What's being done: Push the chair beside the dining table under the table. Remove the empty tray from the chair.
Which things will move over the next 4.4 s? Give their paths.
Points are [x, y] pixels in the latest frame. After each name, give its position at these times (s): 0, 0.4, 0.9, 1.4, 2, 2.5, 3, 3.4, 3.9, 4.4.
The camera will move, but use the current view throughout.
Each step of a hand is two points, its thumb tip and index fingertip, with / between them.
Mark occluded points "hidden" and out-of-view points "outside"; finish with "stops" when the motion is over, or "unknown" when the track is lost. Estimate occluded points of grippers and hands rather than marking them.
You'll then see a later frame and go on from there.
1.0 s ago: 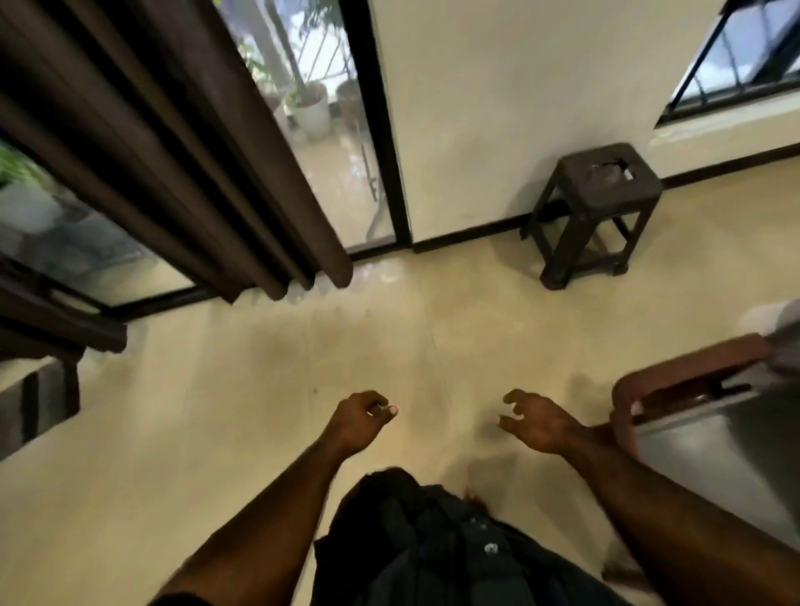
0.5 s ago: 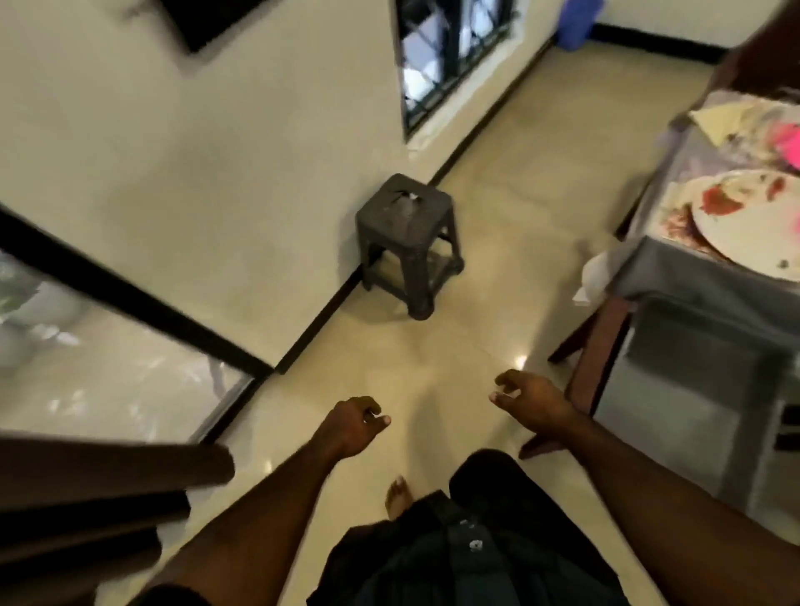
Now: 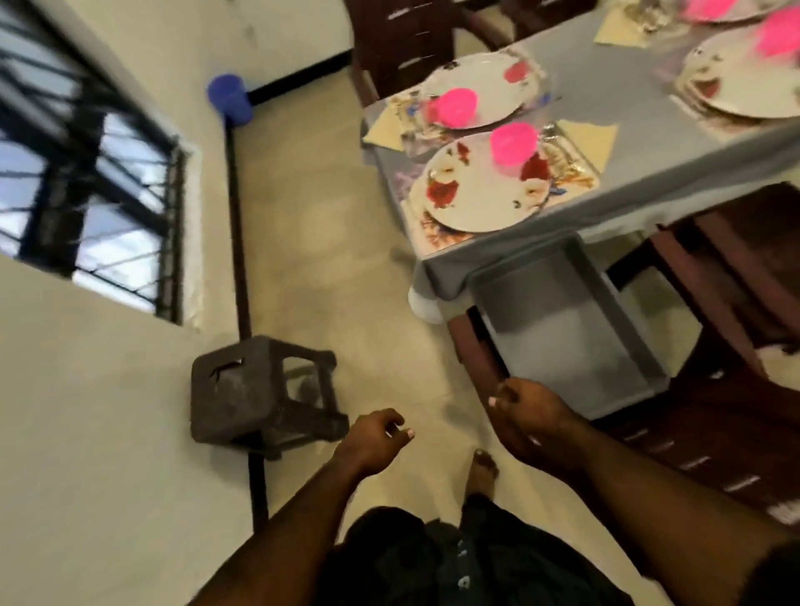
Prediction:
gray plastic tray: [565, 329] [565, 329] [561, 323] [601, 337] [591, 328] [340, 308] [172, 318] [176, 326] [206, 352] [205, 365]
left hand: [415, 430]/[404, 424] [497, 319]/[488, 312] [522, 285]/[514, 252] [528, 274]/[518, 268] [446, 258]/[432, 256] [222, 322]/[217, 330] [84, 384]/[86, 391] [143, 426]/[142, 433] [214, 441]/[213, 443] [218, 450]/[218, 453]
right hand: [489, 399]/[503, 405] [556, 373]/[569, 384] [584, 398]/[601, 415] [712, 423]/[706, 431] outside/[798, 391] [483, 264]/[495, 274] [267, 241]/[276, 245] [225, 249]/[234, 247] [224, 283]/[228, 282] [214, 300]/[219, 294]

